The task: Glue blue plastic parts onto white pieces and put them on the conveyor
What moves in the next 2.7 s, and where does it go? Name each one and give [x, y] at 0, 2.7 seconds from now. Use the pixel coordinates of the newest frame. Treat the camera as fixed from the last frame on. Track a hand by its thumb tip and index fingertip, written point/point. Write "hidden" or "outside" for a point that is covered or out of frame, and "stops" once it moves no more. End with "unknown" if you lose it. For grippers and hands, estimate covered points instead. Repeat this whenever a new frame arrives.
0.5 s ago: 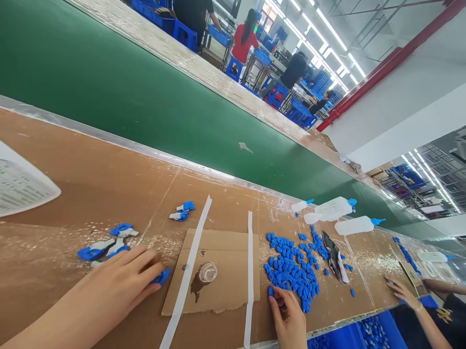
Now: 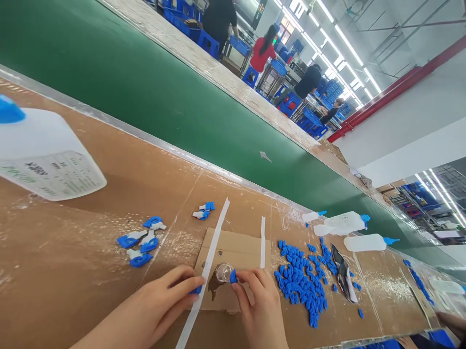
blue and white plastic piece: [197, 289] [190, 222]
left hand: [190, 289]/[206, 288] [169, 244]/[186, 243]
right hand: [238, 280]/[230, 280] [249, 295]/[242, 289]

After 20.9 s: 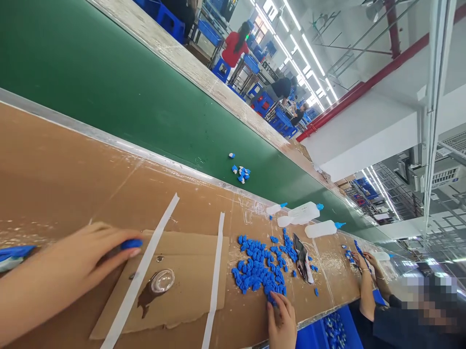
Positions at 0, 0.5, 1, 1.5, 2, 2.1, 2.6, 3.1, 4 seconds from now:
blue and white plastic piece: [132, 244] [119, 209] stops
small blue plastic part: [271, 299] [236, 292] [177, 281] [187, 280] hidden hidden hidden hidden hidden
blue and white plastic piece: hidden hidden [101, 286] [141, 304] [151, 292] [153, 289] [161, 279] [144, 223] [150, 212]
small blue plastic part: hidden hidden hidden hidden hidden hidden hidden [246, 287] [188, 282]
blue and white plastic piece: hidden hidden [96, 248] [96, 248] [96, 248] [96, 248] [96, 248] [101, 252] [112, 261]
left hand: [129, 246]/[137, 240] [107, 246]/[121, 238] [83, 286]/[102, 279] [132, 298]/[164, 284] unknown

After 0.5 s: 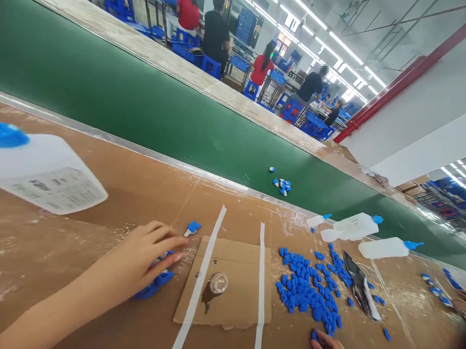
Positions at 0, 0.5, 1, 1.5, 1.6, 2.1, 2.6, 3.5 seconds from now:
small blue plastic part: [282, 314] [229, 290] [238, 290] hidden hidden hidden hidden hidden
blue and white plastic piece: hidden [176, 283] [204, 305] [210, 295] [211, 294] [216, 285] [202, 233] [205, 224]
small blue plastic part: hidden hidden hidden hidden hidden hidden [291, 310] [237, 293]
blue and white plastic piece: hidden [173, 250] [173, 250] [173, 250] [173, 250] [173, 250] [177, 255] [184, 263]
left hand: [181, 250]/[188, 244] [166, 281]/[176, 277] [199, 298]/[219, 291] unknown

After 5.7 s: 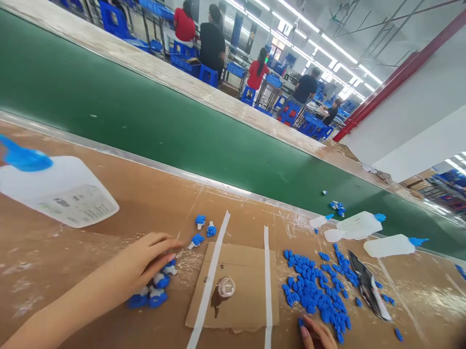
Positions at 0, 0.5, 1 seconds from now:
left hand: [174, 251]/[184, 249] [174, 258]/[169, 263] [169, 264]/[186, 265]

